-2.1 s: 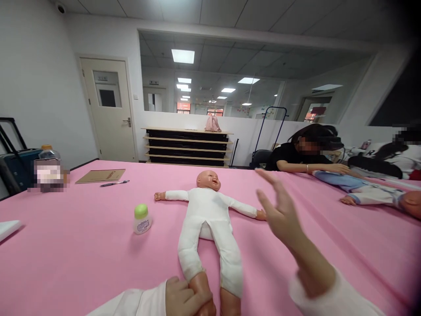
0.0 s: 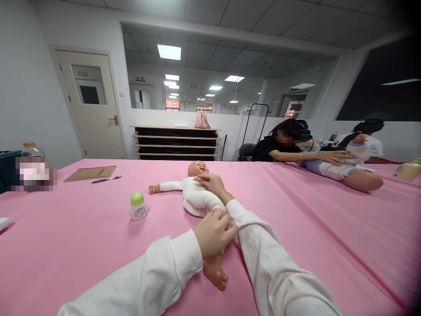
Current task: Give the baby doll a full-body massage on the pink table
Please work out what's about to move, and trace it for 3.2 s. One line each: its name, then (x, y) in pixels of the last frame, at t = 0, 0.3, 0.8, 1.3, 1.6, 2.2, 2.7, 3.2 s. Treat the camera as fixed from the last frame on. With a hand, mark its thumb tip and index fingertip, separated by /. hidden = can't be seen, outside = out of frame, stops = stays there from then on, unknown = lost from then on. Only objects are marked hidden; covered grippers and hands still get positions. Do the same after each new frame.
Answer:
baby doll in white onesie: (199, 197) (200, 196) (200, 195) (202, 206) (204, 208) (204, 205) stops
left hand: (231, 230)/(230, 229) (223, 240)/(225, 229) (211, 251)/(209, 247) (213, 303)/(214, 302) (233, 250)/(237, 243) (233, 265)/(234, 251) (217, 267)/(220, 259) (197, 249)/(194, 233)
right hand: (201, 180)/(198, 175) (221, 179)/(221, 174) (241, 191)/(246, 191) (249, 193)/(252, 190) (226, 172)/(226, 164) (231, 181)/(230, 177) (246, 191)/(250, 188) (247, 192)/(249, 190)

